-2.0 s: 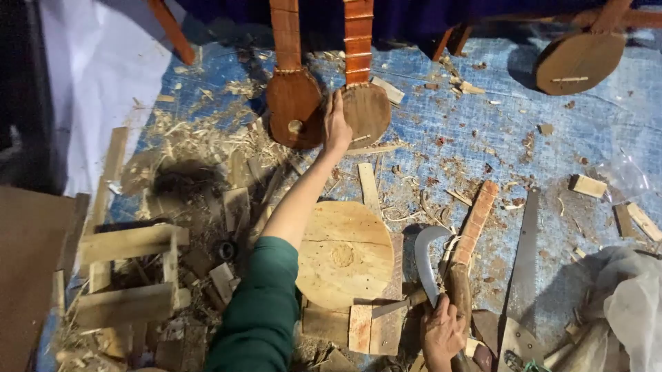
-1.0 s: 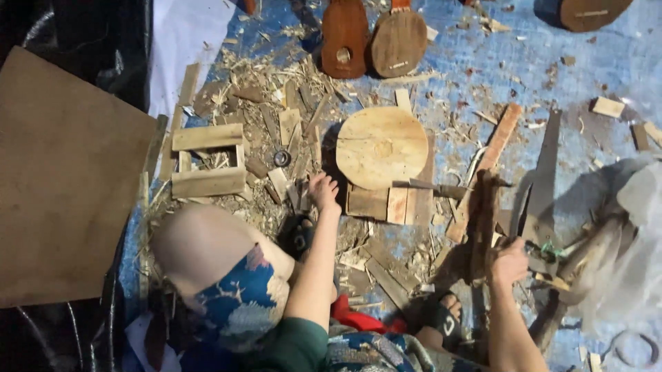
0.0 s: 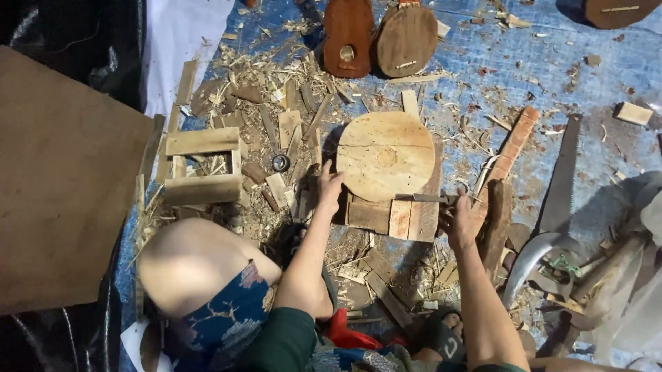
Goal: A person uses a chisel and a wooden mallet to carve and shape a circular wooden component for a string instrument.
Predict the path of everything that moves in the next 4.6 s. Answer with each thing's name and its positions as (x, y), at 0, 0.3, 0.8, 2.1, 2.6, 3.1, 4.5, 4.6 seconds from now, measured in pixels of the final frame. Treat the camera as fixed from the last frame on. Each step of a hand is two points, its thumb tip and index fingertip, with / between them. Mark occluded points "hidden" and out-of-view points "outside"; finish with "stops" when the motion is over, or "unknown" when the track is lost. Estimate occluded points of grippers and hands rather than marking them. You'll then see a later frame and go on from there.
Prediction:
wooden-handled chisel: (445, 199) (445, 193) (464, 170) (430, 184) (390, 168) (377, 159) (439, 177) (441, 177)
wooden club mallet: (496, 229) (496, 229) (496, 229) (496, 229) (490, 219) (496, 216) (483, 238) (484, 236)
round pale wooden disc: (386, 156) (388, 166) (388, 172) stops
left hand: (345, 171)/(329, 161) (349, 187)/(337, 171) (353, 195)/(338, 177) (447, 189)/(430, 133) (425, 159)/(400, 143) (415, 153)/(397, 141) (446, 173)/(442, 168) (452, 171)/(441, 170)
right hand: (460, 194)/(460, 186) (461, 186)/(476, 191) (471, 156)/(495, 156) (409, 171)/(411, 174) (471, 249)/(507, 241) (467, 228)/(480, 225) (443, 256)/(463, 243) (442, 258)/(461, 245)

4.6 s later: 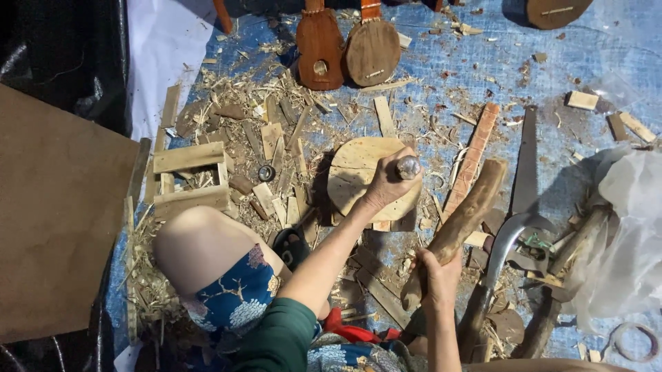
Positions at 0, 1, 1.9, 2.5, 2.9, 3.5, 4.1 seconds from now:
wooden-handled chisel: (404, 169) (409, 168) (434, 190) (434, 211) (427, 187) (414, 170) (411, 168)
wooden club mallet: (458, 229) (425, 201) (485, 206) (511, 223) (504, 223) (451, 206) (454, 206)
left hand: (423, 171)/(413, 171) (426, 175)/(425, 166) (453, 197)/(451, 191) (464, 218)/(452, 218) (449, 188)/(438, 184) (432, 177)/(431, 171) (428, 174)/(427, 165)
right hand: (422, 253)/(439, 241) (415, 256)/(444, 230) (441, 254)/(461, 247) (468, 257)/(489, 255) (454, 263)/(477, 253) (424, 258)/(445, 247) (420, 248)/(453, 226)

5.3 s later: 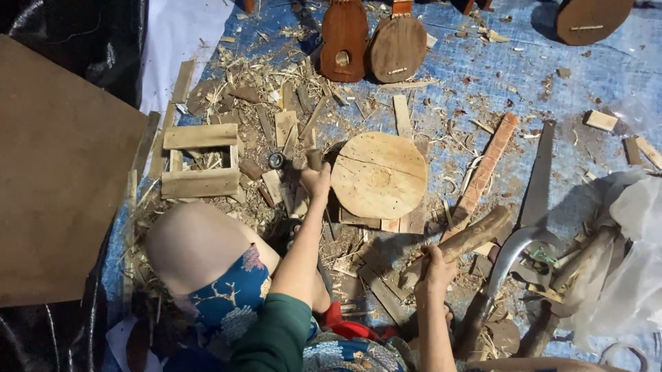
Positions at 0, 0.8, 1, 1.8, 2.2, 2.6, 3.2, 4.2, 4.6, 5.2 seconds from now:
wooden-handled chisel: (313, 165) (344, 146) (376, 156) (403, 156) (407, 159) (413, 157) (410, 163) (408, 156) (437, 205) (436, 212)
wooden club mallet: (458, 244) (457, 239) (459, 241) (465, 245) (462, 245) (462, 217) (435, 192) (449, 193) (510, 243) (506, 242)
left hand: (326, 163)/(324, 168) (372, 133)/(362, 132) (404, 146)/(395, 154) (427, 150)/(417, 158) (431, 153)/(421, 160) (430, 158)/(427, 156) (424, 168)/(422, 165) (425, 166)/(421, 159) (457, 206)/(451, 207) (464, 213)/(449, 213)
right hand: (433, 246)/(445, 248) (433, 240)/(441, 244) (435, 240)/(444, 244) (439, 245)/(447, 248) (437, 246)/(446, 249) (430, 246)/(454, 230) (437, 248)/(459, 216) (430, 247)/(445, 225) (470, 260)/(479, 261) (464, 263)/(473, 266)

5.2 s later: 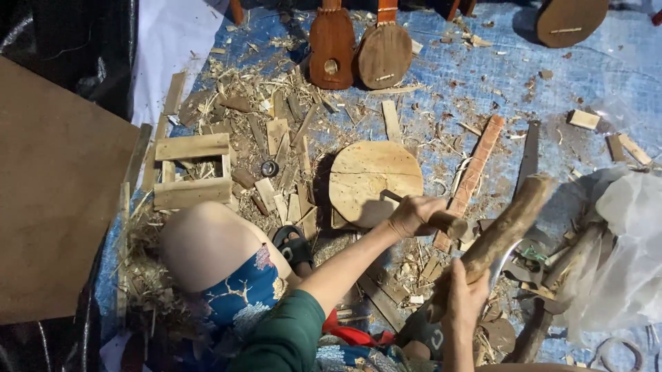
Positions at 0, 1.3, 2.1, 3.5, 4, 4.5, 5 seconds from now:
wooden-handled chisel: (426, 213) (415, 180) (422, 224) (353, 161) (355, 163) (369, 167) (370, 169)
wooden club mallet: (494, 240) (494, 225) (420, 243) (410, 229) stops
left hand: (453, 213)/(439, 213) (430, 187)/(434, 171) (443, 224)/(446, 220) (376, 153)/(367, 151) (383, 154)/(374, 152) (398, 160)/(391, 158) (396, 160)/(391, 160)
right hand: (455, 261)/(464, 264) (434, 269)/(463, 251) (402, 266)/(414, 265) (396, 265)/(412, 261) (394, 260)/(410, 258) stops

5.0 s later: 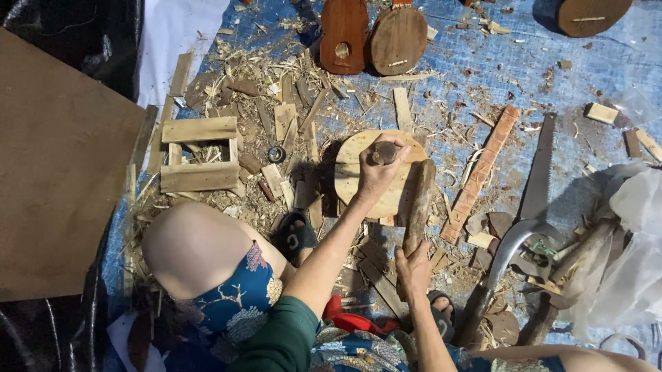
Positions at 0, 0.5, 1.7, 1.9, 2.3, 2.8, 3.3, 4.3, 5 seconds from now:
wooden-handled chisel: (383, 155) (387, 157) (417, 161) (412, 163) (407, 159) (398, 162) (410, 179) (420, 227) (411, 160)
wooden club mallet: (418, 217) (414, 222) (494, 181) (449, 188) (475, 171) (432, 180) (496, 218) (488, 235) (462, 213)
left hand: (411, 146)/(405, 146) (418, 150)/(411, 148) (433, 165)/(433, 152) (427, 165)/(426, 151) (420, 163)/(418, 148) (413, 166)/(413, 158) (427, 179)/(428, 173) (439, 224)/(439, 228) (426, 164)/(427, 152)
right hand: (398, 247)/(414, 247) (394, 254)/(412, 250) (443, 231)/(483, 206) (436, 238)/(456, 214) (431, 232)/(454, 208) (420, 233)/(437, 207) (455, 235)/(464, 235) (459, 245)/(464, 248) (429, 246)/(446, 239)

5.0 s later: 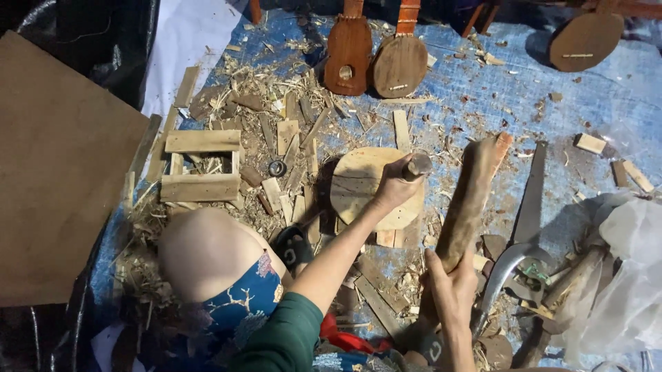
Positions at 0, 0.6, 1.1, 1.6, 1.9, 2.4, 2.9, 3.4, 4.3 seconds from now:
wooden-handled chisel: (412, 169) (398, 160) (402, 163) (395, 159) (420, 205) (409, 237) (333, 149) (322, 182) (378, 155)
wooden club mallet: (461, 222) (431, 201) (440, 189) (444, 199) (471, 240) (467, 255) (447, 241) (452, 247) (444, 240)
left hand: (426, 174)/(427, 162) (408, 166)/(416, 151) (412, 173)/(412, 158) (403, 168)/(399, 161) (437, 205)/(438, 198) (429, 238)/(427, 242) (354, 146)/(351, 150) (329, 191)/(327, 186) (401, 159)/(382, 143)
right hand: (430, 253)/(445, 247) (422, 241)/(443, 216) (422, 236)/(447, 212) (420, 234)/(438, 230) (444, 244)/(448, 252) (447, 251)/(451, 259) (421, 247)/(426, 251) (432, 247)/(437, 253) (420, 244)/(425, 249)

